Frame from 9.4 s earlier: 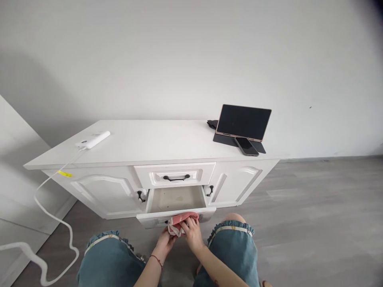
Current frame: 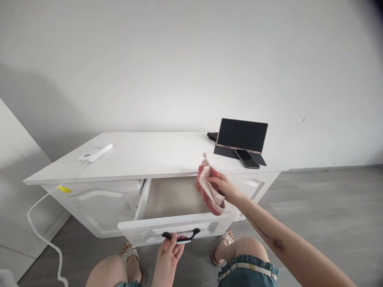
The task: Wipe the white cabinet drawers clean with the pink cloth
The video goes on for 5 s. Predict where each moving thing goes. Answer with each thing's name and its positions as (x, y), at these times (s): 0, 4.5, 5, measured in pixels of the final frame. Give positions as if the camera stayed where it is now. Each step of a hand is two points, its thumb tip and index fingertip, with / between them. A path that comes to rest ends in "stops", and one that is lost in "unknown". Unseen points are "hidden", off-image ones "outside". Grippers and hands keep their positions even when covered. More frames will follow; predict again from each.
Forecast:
pink cloth: (209, 188) (156, 208) (166, 222)
white drawer with black handle: (178, 232) (179, 248) (179, 246)
left hand: (177, 234)/(176, 235) (175, 253)/(177, 261) (176, 250)/(175, 258)
right hand: (207, 180)/(205, 177) (170, 214)/(156, 206) (171, 229)/(159, 223)

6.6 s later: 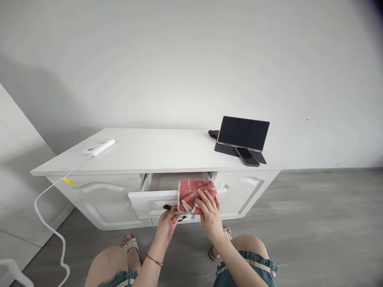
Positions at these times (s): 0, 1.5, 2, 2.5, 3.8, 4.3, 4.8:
pink cloth: (195, 195) (172, 201) (149, 212) (172, 221) (211, 211) (204, 229) (194, 247)
white drawer with black handle: (177, 203) (178, 204) (180, 203) hidden (178, 201) (178, 194) (178, 184)
left hand: (176, 208)/(173, 212) (174, 219)/(172, 211) (144, 244)/(140, 245) unknown
right hand: (204, 208)/(194, 199) (172, 211)/(167, 205) (143, 223)/(142, 218) (170, 223)/(166, 221) (211, 218)/(211, 210) (203, 224)/(204, 216) (193, 246)/(191, 232)

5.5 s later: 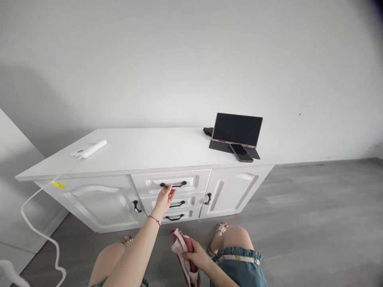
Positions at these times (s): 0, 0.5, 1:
pink cloth: (186, 257) (198, 242) (194, 243)
left hand: (172, 185)/(169, 189) (170, 206)/(166, 206) (171, 208)/(169, 208)
right hand: (185, 256)/(180, 242) (197, 234)/(195, 225) (194, 238)/(193, 227)

